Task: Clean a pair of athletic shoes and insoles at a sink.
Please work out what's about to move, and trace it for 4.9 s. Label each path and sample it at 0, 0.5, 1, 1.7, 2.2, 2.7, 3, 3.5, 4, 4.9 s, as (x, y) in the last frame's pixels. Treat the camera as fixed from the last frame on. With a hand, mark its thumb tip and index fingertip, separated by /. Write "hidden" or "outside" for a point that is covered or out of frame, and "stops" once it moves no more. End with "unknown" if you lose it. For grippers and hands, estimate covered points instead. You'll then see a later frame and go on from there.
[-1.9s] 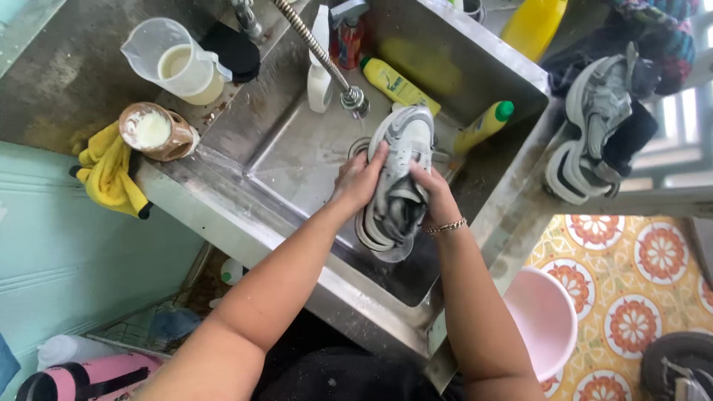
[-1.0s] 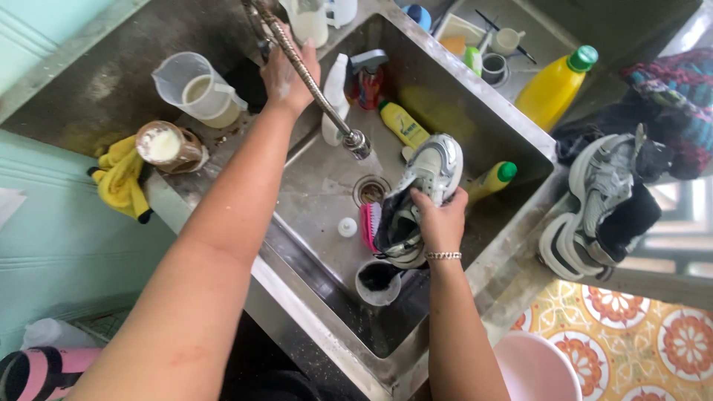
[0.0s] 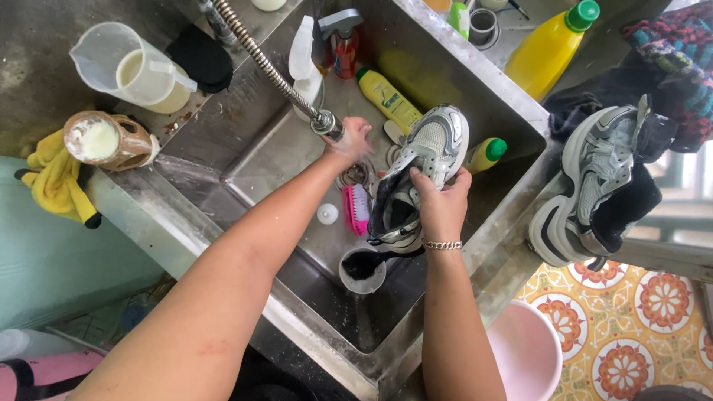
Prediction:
grey and white sneaker: (418, 176) (418, 178) (416, 177) (414, 180) (413, 188) (400, 188) (404, 189) (403, 188) (413, 179) (424, 173)
flexible metal faucet with spray head: (324, 123) (324, 123) (324, 123) (324, 123) (353, 124) (363, 118) (362, 117) (362, 120) (358, 123) (357, 125)
left hand: (368, 124)/(368, 132) (360, 109)/(356, 139) (343, 80)/(353, 109) (341, 119)/(351, 112) (341, 120)/(363, 131) (349, 109)/(375, 124) (348, 106)/(378, 128) (349, 110)/(376, 132) (343, 112)/(367, 140) (343, 113)/(374, 132)
right hand: (416, 169)/(448, 163) (414, 172)/(449, 166) (410, 178)/(449, 169) (403, 185)/(445, 168) (402, 184)/(428, 170) (400, 183)/(411, 173) (405, 184)/(412, 171) (402, 186)/(405, 168) (424, 186)/(421, 158) (431, 182)/(431, 157)

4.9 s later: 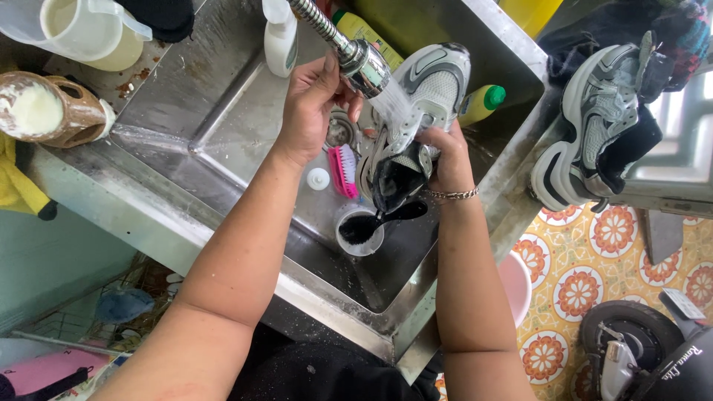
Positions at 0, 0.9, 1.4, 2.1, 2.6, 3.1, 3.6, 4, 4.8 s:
grey and white sneaker: (414, 125) (426, 114) (395, 137) (404, 117) (423, 109) (434, 98) (433, 93) (445, 91) (440, 95)
flexible metal faucet with spray head: (363, 66) (365, 67) (362, 65) (362, 68) (358, 69) (357, 70) (357, 72) (352, 81) (353, 76)
left hand: (331, 56)/(367, 78) (332, 58)/(357, 90) (331, 57)/(356, 89) (334, 57)/(374, 59) (331, 55)/(371, 59) (331, 55)/(369, 59) (328, 58)/(371, 64) (324, 59)/(368, 75) (326, 55)/(369, 65)
right hand: (424, 134)/(420, 106) (436, 125)/(433, 97) (397, 145)/(397, 117) (407, 126)/(417, 116) (418, 114)/(435, 111) (427, 106)/(442, 99) (426, 102)/(441, 95) (438, 98)/(453, 99) (435, 101)/(448, 106)

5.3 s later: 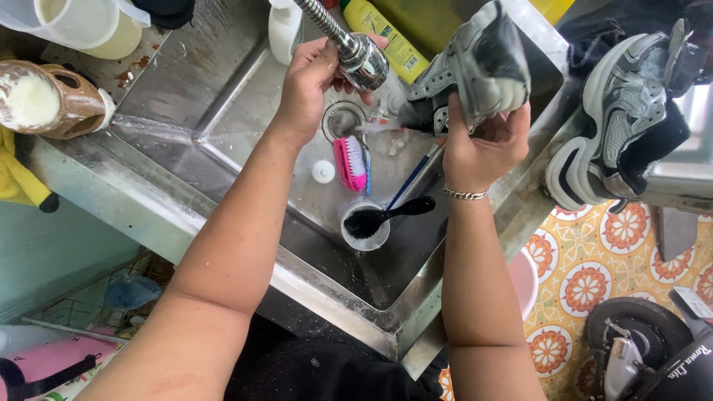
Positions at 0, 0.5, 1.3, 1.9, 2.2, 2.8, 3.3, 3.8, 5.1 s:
grey and white sneaker: (474, 76) (461, 68) (385, 63) (373, 71) (379, 78) (383, 74) (379, 81) (372, 87) (374, 99)
flexible metal faucet with spray head: (362, 60) (355, 56) (332, 55) stops
left hand: (338, 36)/(381, 46) (334, 34)/(368, 34) (374, 110)/(349, 73) (353, 60)/(354, 59) (358, 60)/(363, 65) (352, 57)/(358, 69) (361, 72)/(360, 71) (360, 64)/(357, 74) (385, 78)/(359, 84)
right hand: (455, 98)/(501, 79) (444, 92)/(492, 67) (373, 68)/(389, 71) (368, 82)/(368, 96) (371, 73)/(367, 101) (373, 78)/(371, 98) (381, 83)/(381, 107) (374, 86)/(367, 99) (383, 94)/(365, 100)

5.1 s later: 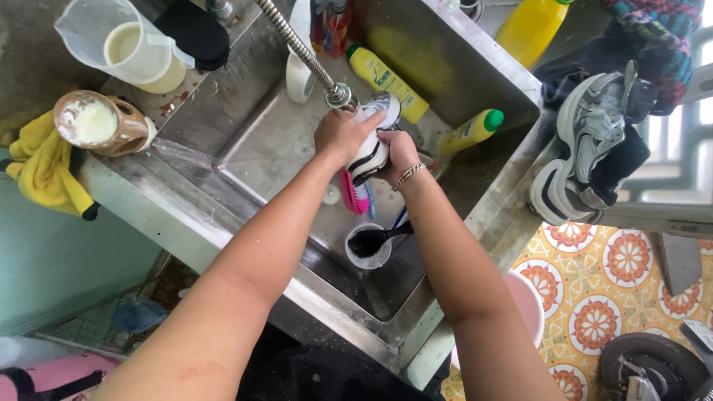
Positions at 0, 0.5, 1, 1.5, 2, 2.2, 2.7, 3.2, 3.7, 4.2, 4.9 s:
grey and white sneaker: (372, 136) (372, 140) (373, 141) (368, 143) (359, 146) (360, 151) (357, 140) (358, 140) (358, 149) (354, 144) (358, 133)
left hand: (382, 117)/(359, 123) (374, 106)/(358, 123) (382, 111)/(360, 126) (380, 134)/(370, 129) (353, 158)/(358, 156) (328, 128)/(323, 127) (349, 134)/(344, 115) (345, 135)/(336, 101) (349, 117)/(331, 117) (335, 106)/(323, 105) (335, 105)/(325, 97)
right hand: (380, 131)/(364, 138) (379, 134)/(366, 138) (383, 132)/(367, 136) (380, 113)/(359, 132) (357, 144)/(357, 151) (366, 145)/(361, 148) (374, 157)/(372, 156) (349, 145)/(353, 137) (364, 166)/(361, 147) (356, 134)/(346, 135) (356, 143)/(352, 132)

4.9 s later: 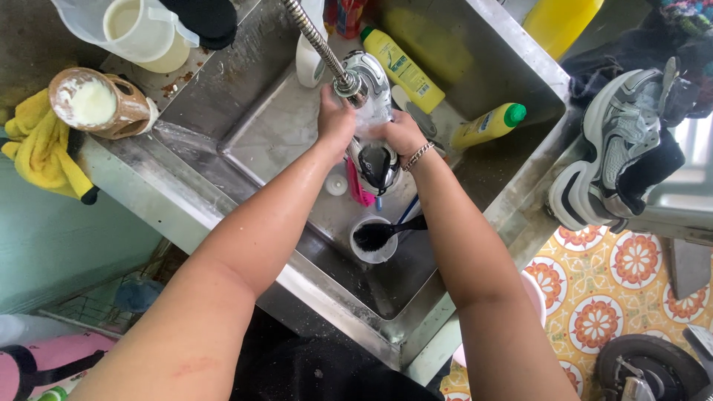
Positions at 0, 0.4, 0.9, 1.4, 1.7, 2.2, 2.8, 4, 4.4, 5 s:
grey and white sneaker: (372, 120) (370, 118) (377, 146) (380, 145) (377, 134) (366, 123) (367, 122) (425, 82) (441, 89) (462, 84)
left hand: (352, 90)/(341, 81) (352, 92)/(342, 79) (350, 97)/(349, 113) (355, 95)/(351, 104) (355, 95)/(353, 95) (356, 89)/(354, 75) (357, 75)/(347, 72) (377, 113)/(374, 109) (378, 121)/(379, 119) (389, 119)/(399, 104)
right hand: (370, 131)/(366, 119) (357, 133)/(364, 116) (358, 137)/(362, 135) (360, 142)/(368, 136) (369, 141)/(370, 131) (360, 131)/(366, 120) (358, 131)/(364, 120) (407, 79)/(430, 80) (422, 83)/(447, 86) (445, 75)/(469, 77)

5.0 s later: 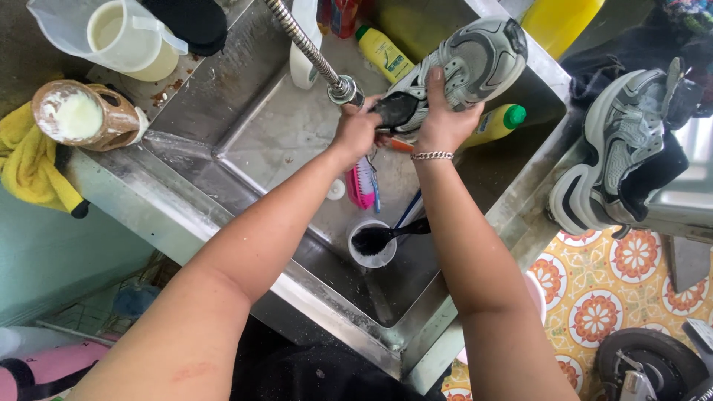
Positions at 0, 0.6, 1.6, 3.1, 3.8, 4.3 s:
grey and white sneaker: (455, 78) (460, 109) (409, 153) (404, 145) (419, 126) (430, 114)
flexible metal faucet with spray head: (344, 91) (344, 91) (370, 88) (369, 91) stops
left hand: (381, 116)/(391, 99) (345, 103)/(355, 106) (361, 90)/(374, 86) (364, 88)/(389, 79) stops
right hand: (436, 70)/(461, 70) (455, 93)/(486, 80) (399, 145)/(407, 137) (412, 139)/(397, 138) (432, 111)/(411, 111) (438, 103)/(422, 105)

